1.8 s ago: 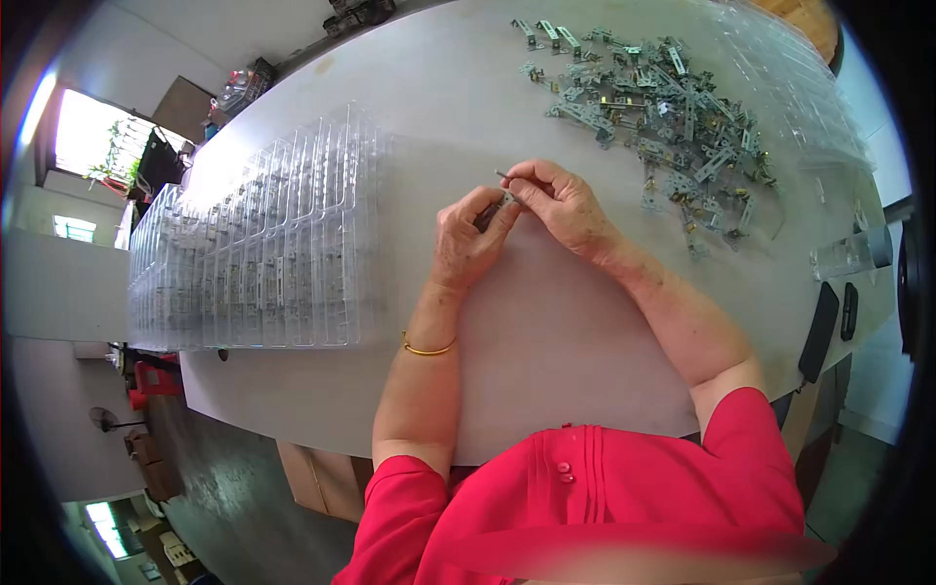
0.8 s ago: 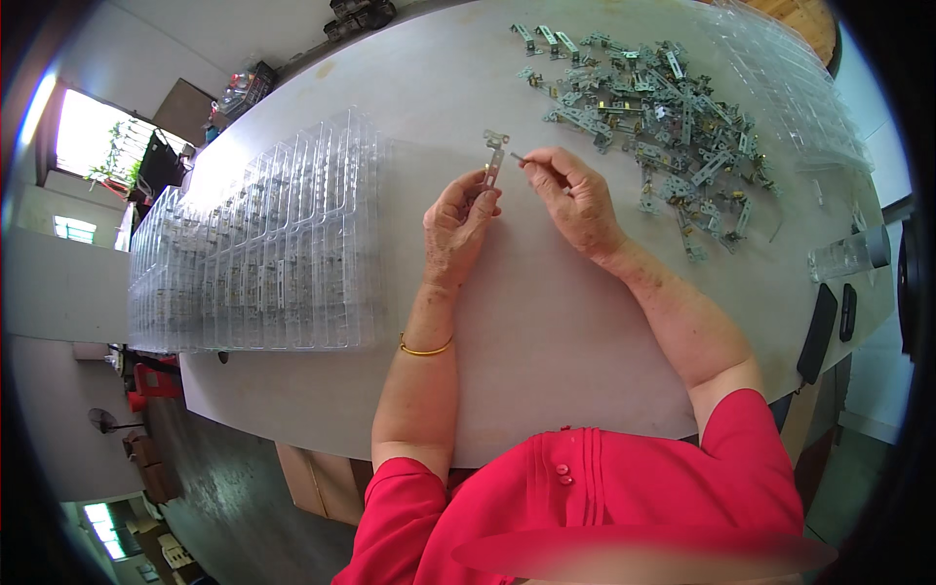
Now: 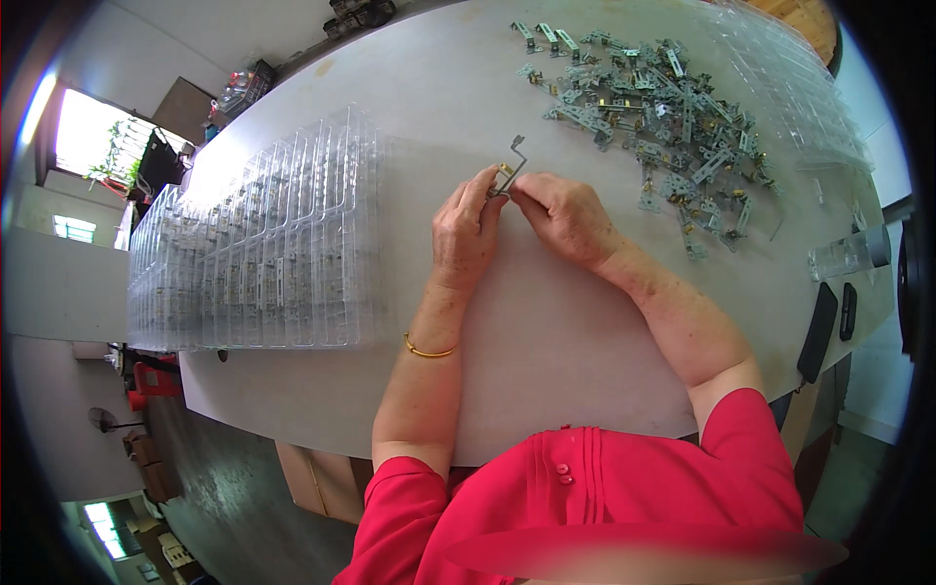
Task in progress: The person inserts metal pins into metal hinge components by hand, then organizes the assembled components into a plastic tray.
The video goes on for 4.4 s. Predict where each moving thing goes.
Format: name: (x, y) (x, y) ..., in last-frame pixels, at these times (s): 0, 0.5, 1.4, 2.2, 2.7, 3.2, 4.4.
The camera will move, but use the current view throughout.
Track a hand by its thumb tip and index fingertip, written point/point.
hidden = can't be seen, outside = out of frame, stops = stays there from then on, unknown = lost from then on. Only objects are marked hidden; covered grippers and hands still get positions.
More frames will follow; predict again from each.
thin metal pin: (514, 169) (511, 178) (538, 141) (522, 147) (518, 156) (508, 163) hidden
metal hinge component: (509, 170) (500, 164) (512, 165) (277, 181) (280, 177) hidden hidden
left hand: (500, 197)/(495, 169) (489, 191)/(481, 167) (502, 193)/(495, 184) (270, 191)/(276, 185) (272, 193)/(273, 201) (274, 192)/(269, 196) (573, 54)/(542, 31)
right hand: (524, 191)/(524, 187) (526, 185)/(526, 180) (546, 152)/(536, 151) (531, 157)/(521, 157) (528, 165)/(519, 167) (519, 173)/(513, 174) (480, 241)/(470, 240)

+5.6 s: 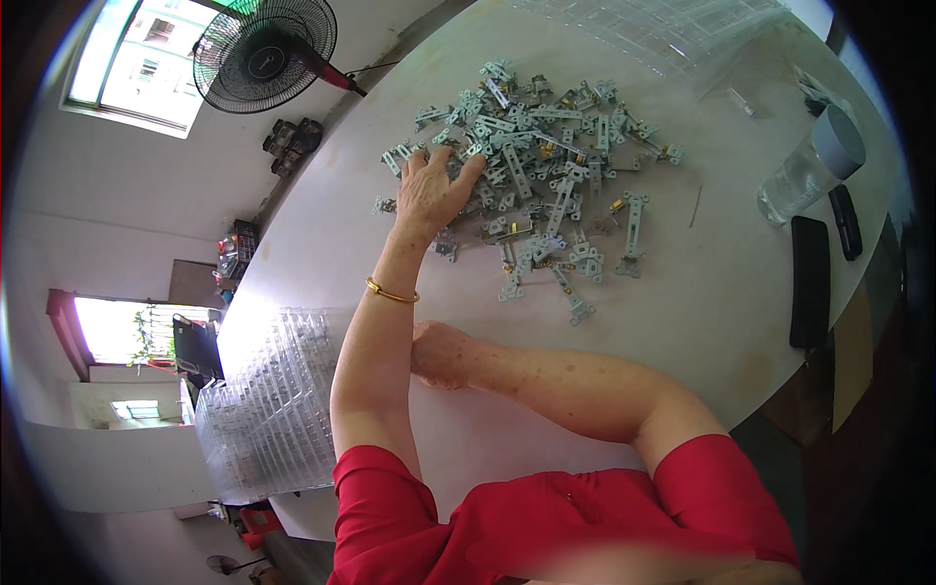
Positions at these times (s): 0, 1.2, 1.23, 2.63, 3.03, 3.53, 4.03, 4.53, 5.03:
thin metal pin: hidden hidden hidden hidden hidden (411, 376) (453, 336) (429, 323) (398, 327)
metal hinge component: hidden hidden hidden (451, 313) (451, 313) (451, 313) (451, 305) (436, 313) (409, 333)
metal hinge component: hidden (395, 180) (395, 180) (408, 168) (390, 210) (388, 221) stops
pile of metal hinge components: (529, 173) (547, 189) (549, 188) (525, 187) stops
left hand: (480, 162)/(446, 151) (522, 99)/(499, 73) (523, 102)/(501, 77) (418, 174)/(400, 169) (421, 214)/(406, 218) (370, 284)/(361, 272) (405, 333)/(408, 324) (403, 337)/(411, 327) (385, 343)/(399, 327)
right hand: (418, 362)/(413, 365) (394, 376)/(384, 370) (393, 374)/(382, 367) (411, 369)/(406, 364) (421, 374)/(413, 374) (428, 366)/(421, 368) (468, 332)/(464, 331) (437, 325)/(435, 324) (409, 335)/(404, 332)

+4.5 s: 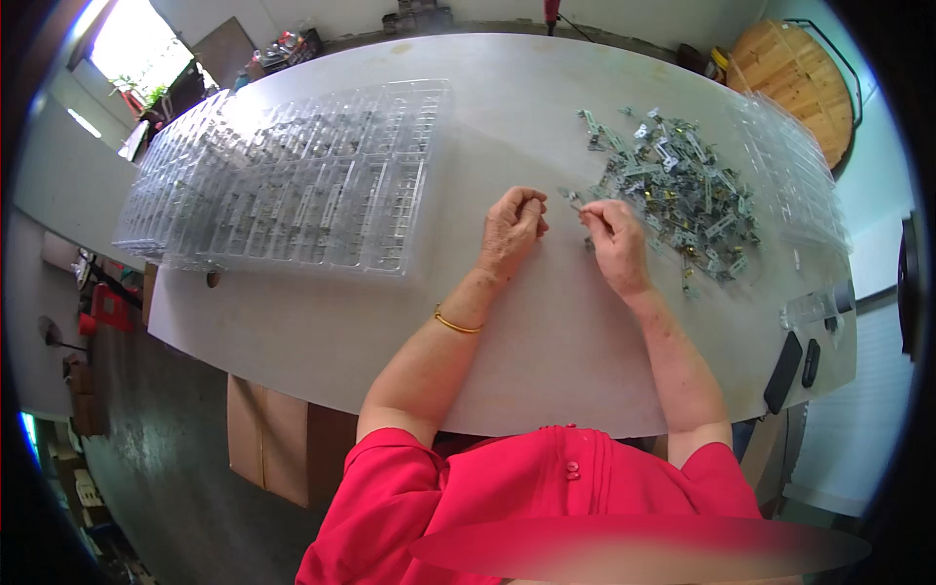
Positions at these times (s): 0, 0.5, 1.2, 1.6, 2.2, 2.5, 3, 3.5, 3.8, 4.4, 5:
thin metal pin: (576, 209) (549, 191) (547, 198) (547, 198) (549, 203) (551, 200) (571, 195) (550, 200) (548, 203) (549, 203) (571, 207)
metal hinge component: (579, 208) (540, 205) (516, 205) (521, 195) (527, 197) (536, 205) (557, 224) (521, 197) (524, 200) (542, 209) (561, 224)
left hand: (534, 203)/(542, 202) (528, 193)/(543, 192) (517, 189)/(529, 193) (513, 195)/(514, 196) (518, 199)/(519, 197) (527, 208)/(527, 204) (542, 223)/(546, 221) (511, 199)/(513, 203) (517, 202)/(516, 201) (531, 211)/(532, 207) (549, 224)/(550, 225)
right hand: (582, 216)/(581, 214) (555, 204)/(546, 199) (553, 213)/(545, 207) (554, 214)/(546, 212) (556, 215)/(553, 211) (558, 215)/(557, 204) (570, 204)/(569, 205) (555, 211)/(553, 214) (553, 214)/(552, 216) (565, 214)/(555, 211) (575, 210)/(568, 212)

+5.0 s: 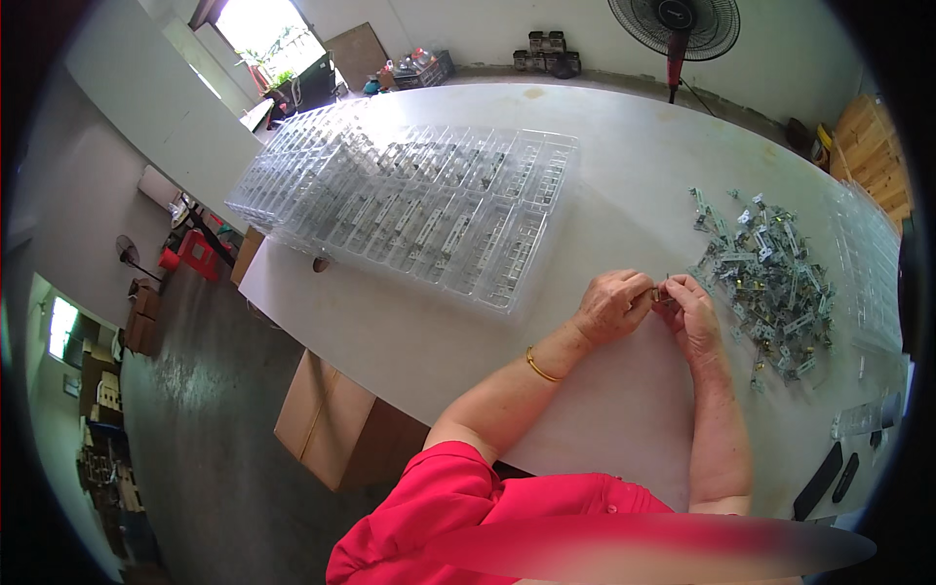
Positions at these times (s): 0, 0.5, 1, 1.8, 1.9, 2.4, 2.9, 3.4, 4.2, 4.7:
thin metal pin: (668, 278) (655, 275) (690, 259) (638, 269) (633, 271) (636, 273) (638, 275) (665, 257) (646, 271) (648, 272)
metal hinge component: (657, 292) (638, 272) (656, 264) (614, 269) (613, 270) (619, 267) (630, 275) (635, 277) (625, 271) (635, 279)
left hand: (645, 291)/(646, 292) (632, 274)/(630, 274) (614, 260)/(630, 242) (620, 257)/(630, 261) (620, 261)/(628, 263) (619, 263)/(627, 258) (628, 276)/(634, 270) (636, 279)/(638, 275) (628, 265)/(632, 272) (634, 280)/(633, 280)
right hand: (671, 282)/(665, 283) (658, 282)/(655, 279) (689, 268)/(684, 264) (644, 283)/(641, 281) (640, 284)/(639, 281) (642, 285)/(646, 279) (643, 288)/(646, 279) (665, 271)/(665, 271) (651, 281)/(652, 278) (655, 282)/(654, 277)

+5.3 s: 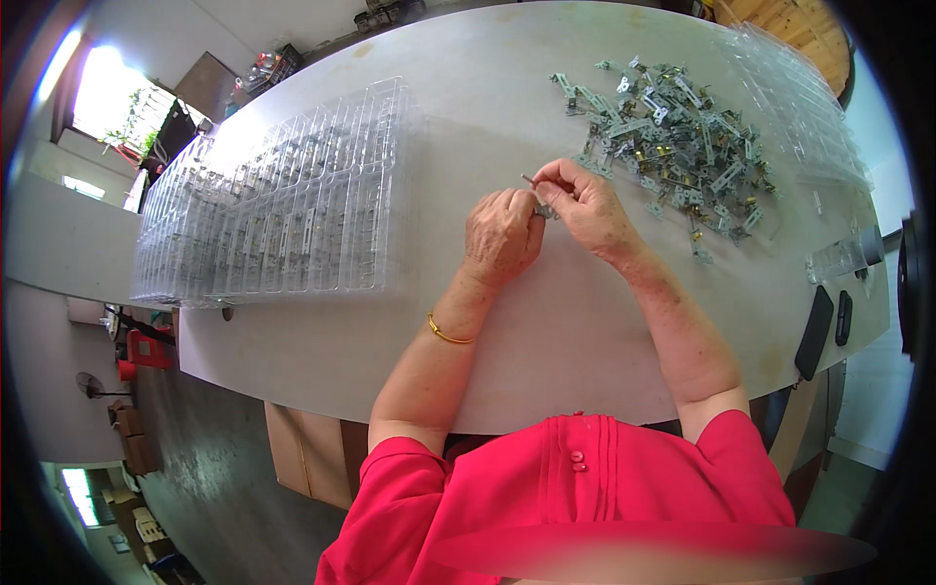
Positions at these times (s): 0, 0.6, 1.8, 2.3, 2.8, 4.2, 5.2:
thin metal pin: (528, 180) (528, 186) (554, 157) (536, 175) (535, 188) (571, 148) (533, 181)
metal hinge component: (544, 211) (531, 200) (548, 186) (521, 158) (530, 167) (536, 168) (323, 212)
left hand: (530, 210)/(531, 209) (521, 201)/(521, 200) (533, 199)/(547, 198) (522, 189)/(520, 174) (528, 196)/(522, 176) (533, 187)/(524, 181) (325, 219)/(320, 226)
right hand: (542, 184)/(538, 185) (543, 190)/(540, 193) (567, 160)/(563, 162) (553, 181)/(553, 179) (547, 192)/(550, 192) (574, 160)/(570, 159) (545, 188)/(545, 191)

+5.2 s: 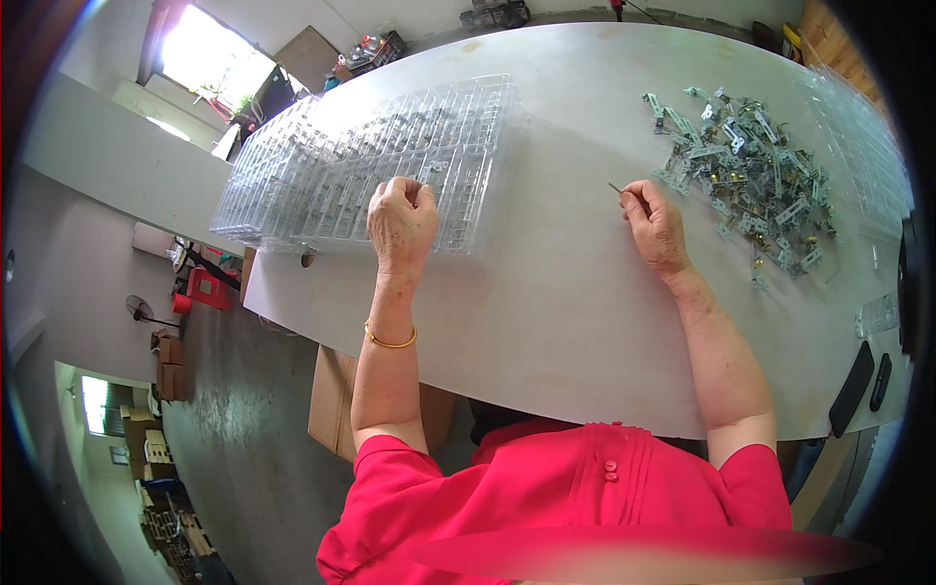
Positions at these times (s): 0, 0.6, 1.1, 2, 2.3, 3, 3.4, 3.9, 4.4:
thin metal pin: (616, 189) (616, 190) (586, 207) (595, 211) (577, 223) (598, 192) (620, 187) stops
metal hinge component: (655, 105) (655, 105) (655, 105) (643, 104) (628, 104) (580, 157) (600, 180) (602, 184) (603, 190)
left hand: (424, 187)/(417, 193) (434, 190)/(422, 197) (574, 169)/(565, 169) (642, 116)/(629, 122) (614, 115)/(607, 123) (564, 166)/(570, 178) (583, 186)/(587, 200) (587, 191)/(587, 203) (587, 197)/(585, 209)
right hand: (626, 197)/(626, 199) (627, 199)/(629, 201) (604, 213)/(607, 211) (584, 228)/(581, 218) (583, 229)/(583, 219) (608, 204)/(608, 204) (629, 195)/(625, 201) (630, 200)/(628, 207) (631, 203)/(629, 208)

